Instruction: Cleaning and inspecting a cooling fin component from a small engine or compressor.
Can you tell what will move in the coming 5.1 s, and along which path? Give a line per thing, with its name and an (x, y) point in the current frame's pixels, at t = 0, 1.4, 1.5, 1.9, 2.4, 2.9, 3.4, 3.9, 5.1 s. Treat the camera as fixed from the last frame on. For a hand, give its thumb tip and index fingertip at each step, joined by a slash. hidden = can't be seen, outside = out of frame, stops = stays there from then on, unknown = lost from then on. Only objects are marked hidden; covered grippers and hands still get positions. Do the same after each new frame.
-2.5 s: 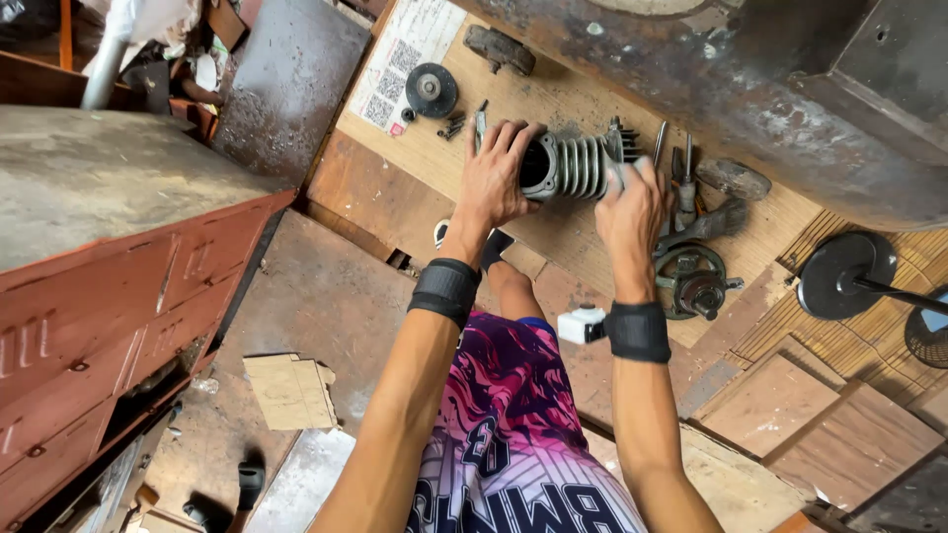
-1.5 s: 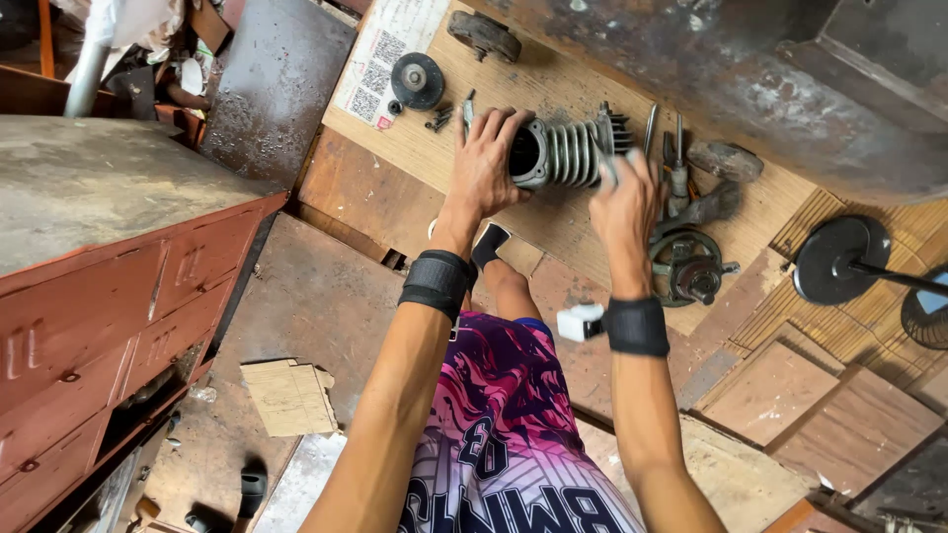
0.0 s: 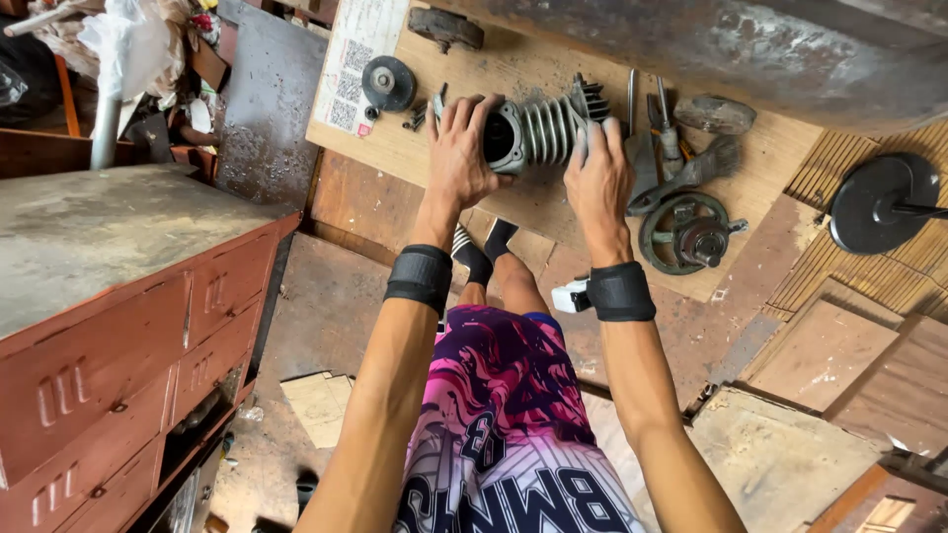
folded gray sandpaper: (582, 130) (570, 206) stops
small dark-handled screwdriver: hidden hidden (637, 152) (628, 204) (594, 191) (589, 183) (594, 179) (592, 166) (587, 147)
left hand: (515, 183)/(501, 99) (517, 189)/(502, 104) (520, 189)/(503, 104) (517, 187)/(504, 106) (572, 192)/(530, 93) (586, 171)/(536, 95) (588, 162)/(533, 92) (582, 159)/(533, 92) (581, 150)/(529, 89)
right hand: (580, 133)/(586, 132) (593, 177)/(632, 146) (603, 180)/(641, 146) (616, 200)/(637, 196) (594, 203)/(604, 177) (587, 183)/(596, 162) (588, 171)/(594, 149) (585, 165)/(588, 151) (579, 153)/(588, 147)

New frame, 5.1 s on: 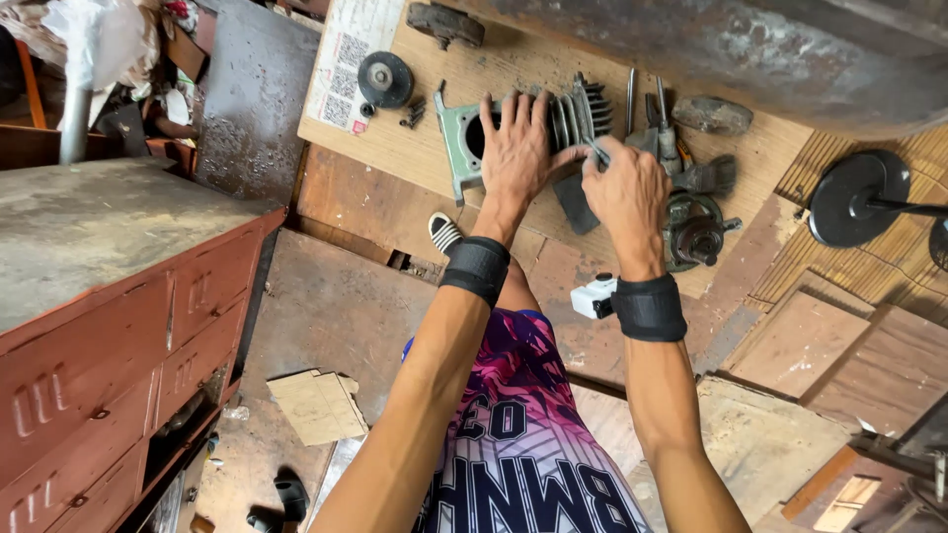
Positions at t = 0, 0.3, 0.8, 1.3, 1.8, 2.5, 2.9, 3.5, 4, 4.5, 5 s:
finned metal compressor pump body: (524, 127) (526, 130) (529, 144) (529, 138) (529, 143) (527, 144) (528, 145) (530, 148) (538, 147) (535, 133) (534, 131)
folded gray sandpaper: (575, 203) (575, 203) (575, 203) (575, 203) (575, 203) (575, 203) (575, 203) (575, 206) (623, 176) (587, 137) (577, 105)
small dark-handled screwdriver: (597, 152) (594, 151) (638, 167) (618, 159) (602, 155) (603, 176) (609, 179) (662, 146) stops
left hand: (592, 156)/(538, 94) (589, 153)/(540, 96) (597, 178)/(559, 92) (602, 169)/(546, 100) (591, 159)/(543, 94) (594, 173)/(542, 99) (585, 189)/(547, 98) (565, 183)/(553, 98) (540, 163)/(541, 120) (549, 155)/(536, 113) (547, 151)/(538, 111)
right hand: (591, 160)/(599, 154) (588, 157)/(600, 148) (623, 166)/(628, 157) (628, 165)/(636, 149) (595, 149)/(598, 139) (597, 177)/(597, 159) (604, 186)/(608, 171) (583, 207)/(596, 194) (621, 190)/(635, 164) (581, 157)/(588, 132) (571, 122)/(578, 102)

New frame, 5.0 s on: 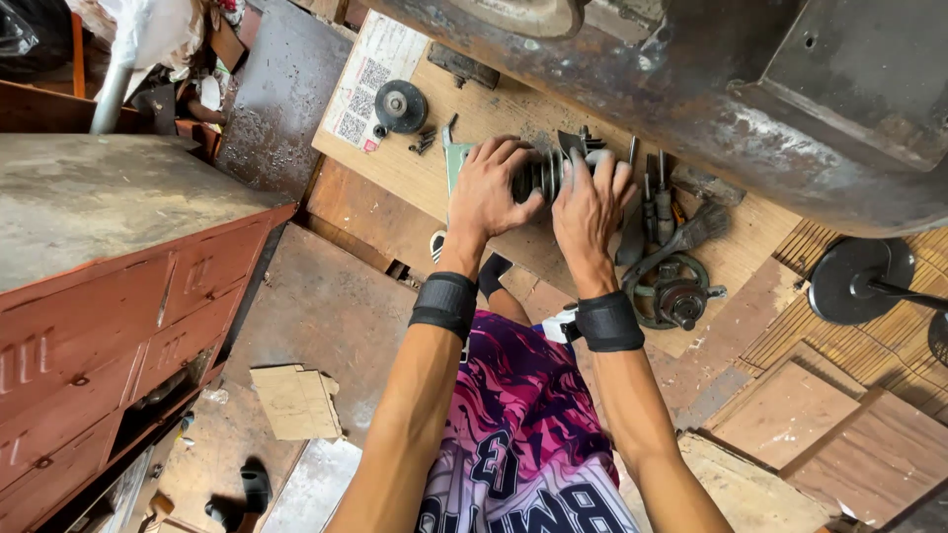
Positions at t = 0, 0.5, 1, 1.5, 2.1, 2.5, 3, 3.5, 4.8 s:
folded gray sandpaper: (573, 155) (575, 149) (571, 146) (575, 153) (583, 209) (591, 214) (561, 213) (567, 210) (591, 186)
left hand: (538, 194)/(536, 156) (541, 198)/(536, 157) (543, 213)/(535, 145) (543, 213)/(536, 142) (570, 194)/(538, 149) (577, 198)/(538, 153) (547, 237)/(569, 175) (551, 233)/(560, 186) (561, 216)/(555, 147)
right hand: (565, 170)/(574, 153) (572, 163)/(578, 154) (568, 159)/(576, 153) (570, 160)/(577, 152) (573, 196)/(590, 199) (581, 202)/(584, 213) (559, 234)/(581, 223) (562, 233)/(575, 224) (585, 199)/(599, 193)

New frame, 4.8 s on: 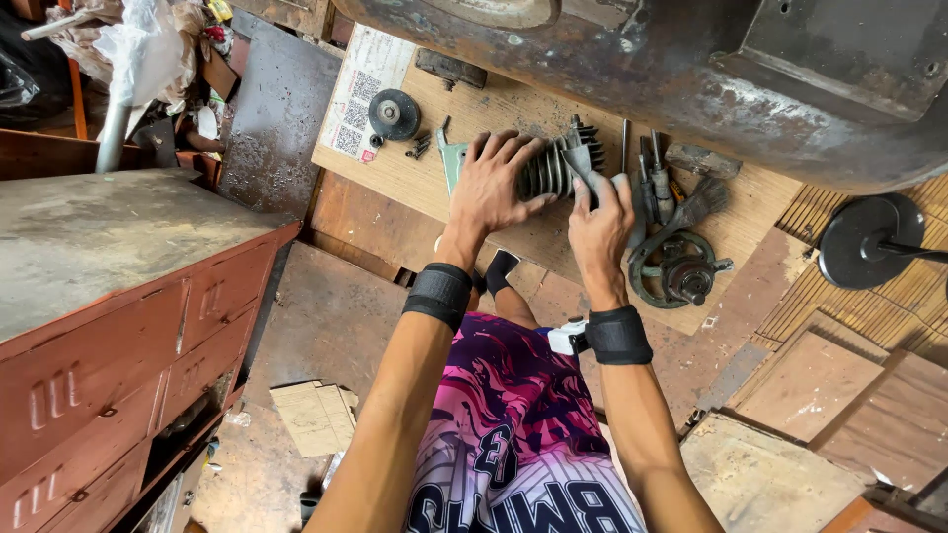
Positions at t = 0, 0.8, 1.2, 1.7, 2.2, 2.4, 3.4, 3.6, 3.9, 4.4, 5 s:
finned metal compressor pump body: (526, 166) (519, 163) (515, 166) (514, 163) (511, 161) stops
folded gray sandpaper: (581, 167) (565, 160) (560, 140) (560, 140) (554, 145) (555, 142) (572, 177) (567, 195) (560, 155) (558, 135) (558, 140)
right hand: (577, 180)/(590, 174) (566, 159)/(575, 154) (555, 134)/(580, 136) (558, 143)/(564, 135) (564, 162)/(565, 139) (562, 148)/(566, 139) (567, 202)/(578, 187) (560, 194)/(570, 182) (554, 168)/(565, 159) (553, 161)/(567, 156) (555, 156)/(566, 159)

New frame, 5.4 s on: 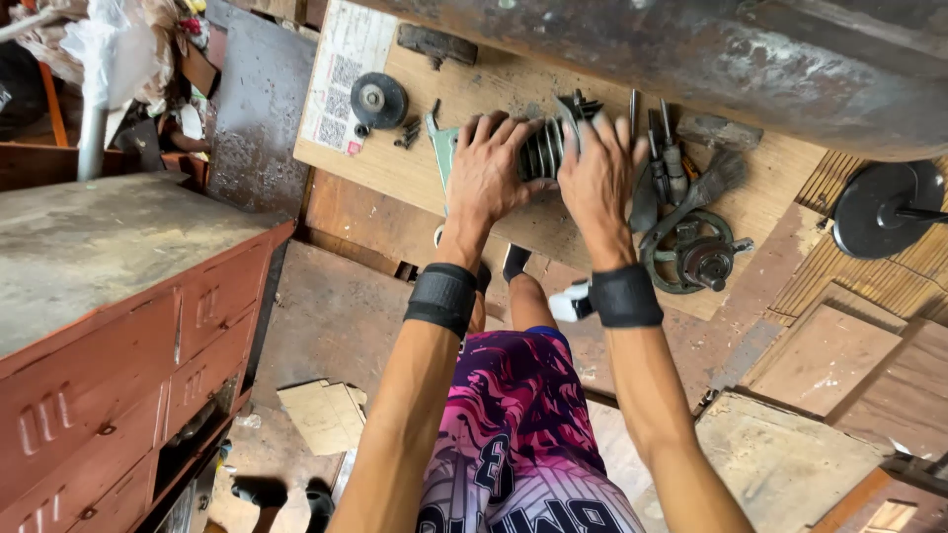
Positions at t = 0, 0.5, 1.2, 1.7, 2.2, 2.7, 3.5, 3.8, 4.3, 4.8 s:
finned metal compressor pump body: (520, 151) (519, 146) (522, 145) (524, 147) (534, 157) (525, 153) (525, 178) (526, 182) (529, 177) (536, 170)
folded gray sandpaper: (570, 123) (573, 116) (577, 178) (580, 159) (654, 187) (617, 153) (635, 133) (618, 177) (608, 187) hidden
small dark-handled screwdriver: (656, 161) (656, 161) (656, 161) (656, 161) (656, 161) (656, 161) hidden hidden (647, 165) (626, 216)
left hand: (551, 185)/(537, 113) (553, 187)/(538, 112) (548, 188)/(538, 111) (547, 186)/(536, 111) (522, 204)/(482, 129) (475, 208)/(449, 207) (452, 165)/(434, 188) (477, 174)/(429, 143) (522, 229)/(501, 146) (561, 214)/(527, 125)
right hand: (567, 124)/(578, 132) (572, 131)/(581, 134) (579, 191)/(581, 178) (577, 164)/(583, 149) (648, 220)/(666, 205) (620, 173)/(625, 159) (636, 149)/(638, 149) (633, 189)/(644, 169) (640, 189)/(665, 169) (621, 226)/(637, 215)

